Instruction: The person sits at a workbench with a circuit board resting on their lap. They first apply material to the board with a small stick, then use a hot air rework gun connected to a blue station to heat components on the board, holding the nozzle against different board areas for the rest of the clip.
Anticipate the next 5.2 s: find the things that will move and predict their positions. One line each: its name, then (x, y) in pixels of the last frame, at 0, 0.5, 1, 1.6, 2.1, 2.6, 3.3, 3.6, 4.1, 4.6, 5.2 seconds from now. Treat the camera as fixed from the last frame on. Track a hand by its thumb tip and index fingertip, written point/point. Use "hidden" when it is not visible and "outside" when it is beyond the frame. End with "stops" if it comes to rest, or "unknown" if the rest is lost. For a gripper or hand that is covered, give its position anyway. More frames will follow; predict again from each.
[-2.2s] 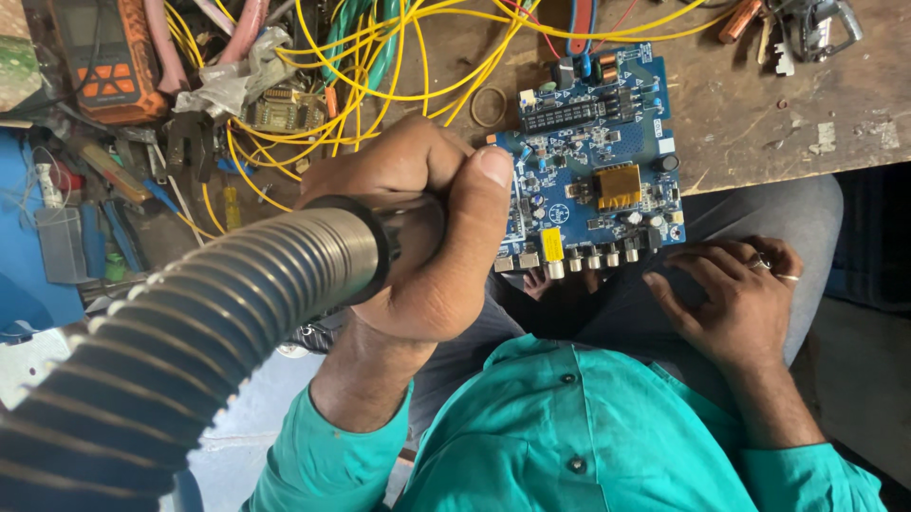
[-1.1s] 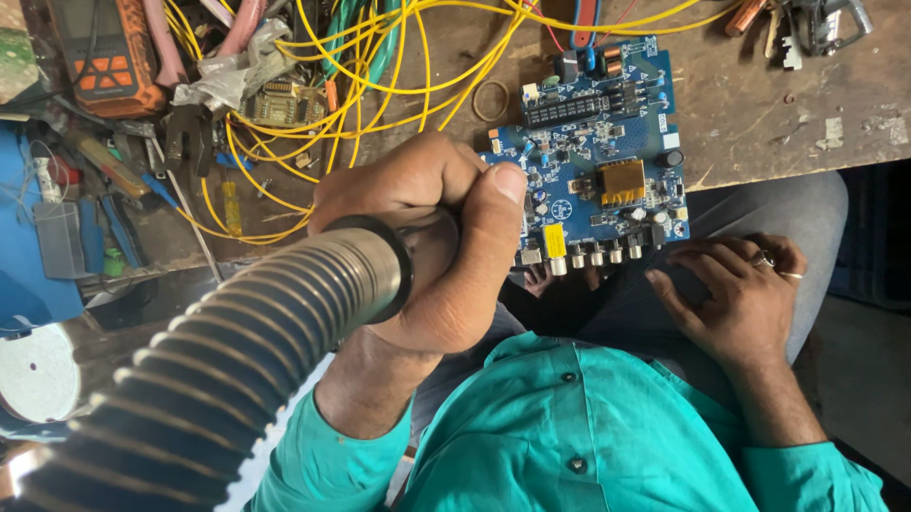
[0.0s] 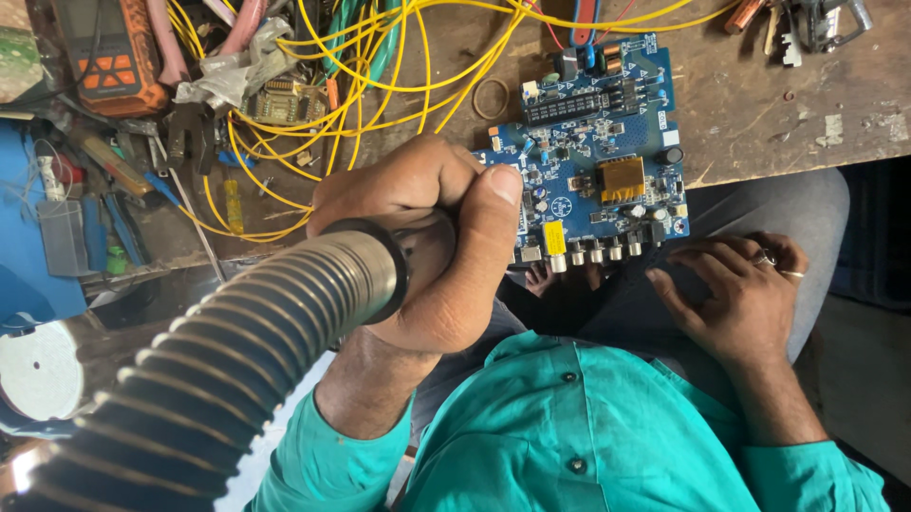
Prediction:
hot air rework gun with blue hose: (384, 270) (386, 268) (379, 240) (362, 235) (356, 255) (359, 271) (360, 277) (362, 278) (369, 278) (380, 277) (385, 276)
left hand: (507, 166)/(475, 220) (508, 163)/(475, 221) (499, 142)/(468, 202) (484, 138)/(451, 202) (482, 152)/(450, 211) (486, 166)/(455, 223) (490, 170)/(458, 224) (487, 170)/(458, 225) (495, 170)/(459, 226) (505, 167)/(467, 225) (507, 167)/(473, 227)

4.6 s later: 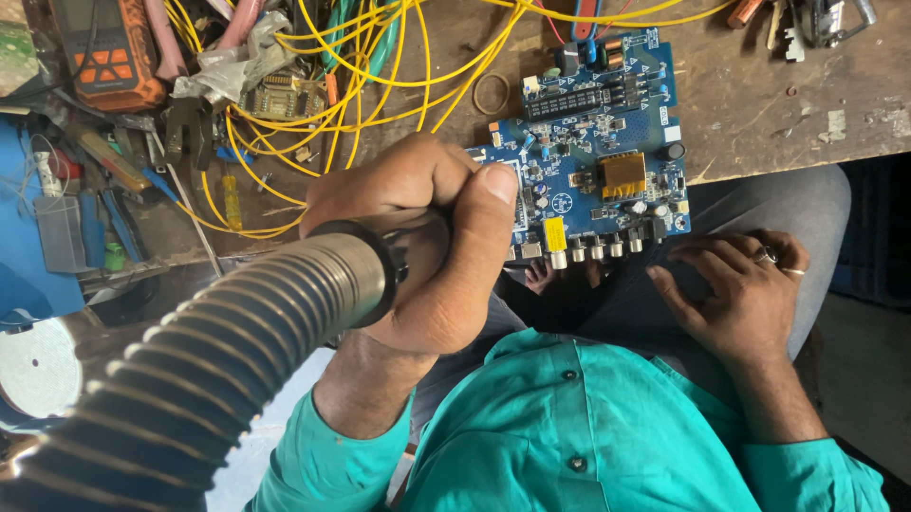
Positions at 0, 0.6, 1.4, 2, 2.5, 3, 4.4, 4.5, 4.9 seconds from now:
hot air rework gun with blue hose: (377, 272) (382, 270) (353, 268) (348, 245) (348, 233) (367, 235) (415, 196) (414, 198) (421, 218)
left hand: (504, 161)/(466, 219) (506, 160)/(471, 221) (482, 164)/(452, 219) (475, 148)/(443, 210) (477, 135)/(444, 200) (490, 136)/(458, 197) (507, 147)/(446, 221) (510, 152)/(450, 222) (520, 167)/(456, 230)

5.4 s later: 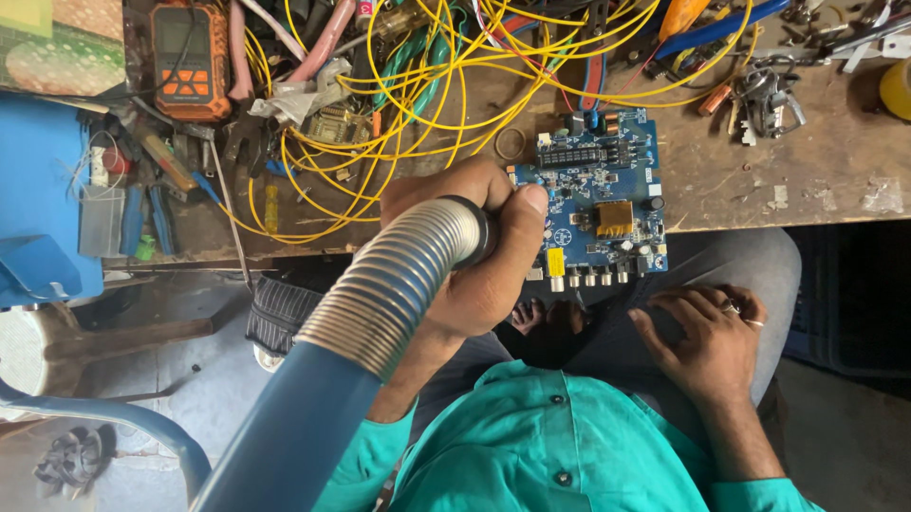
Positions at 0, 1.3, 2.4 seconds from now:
hot air rework gun with blue hose: (460, 235) (434, 225) (443, 211)
left hand: (544, 194)/(490, 233) (519, 202)/(475, 254) (529, 172)/(486, 223)

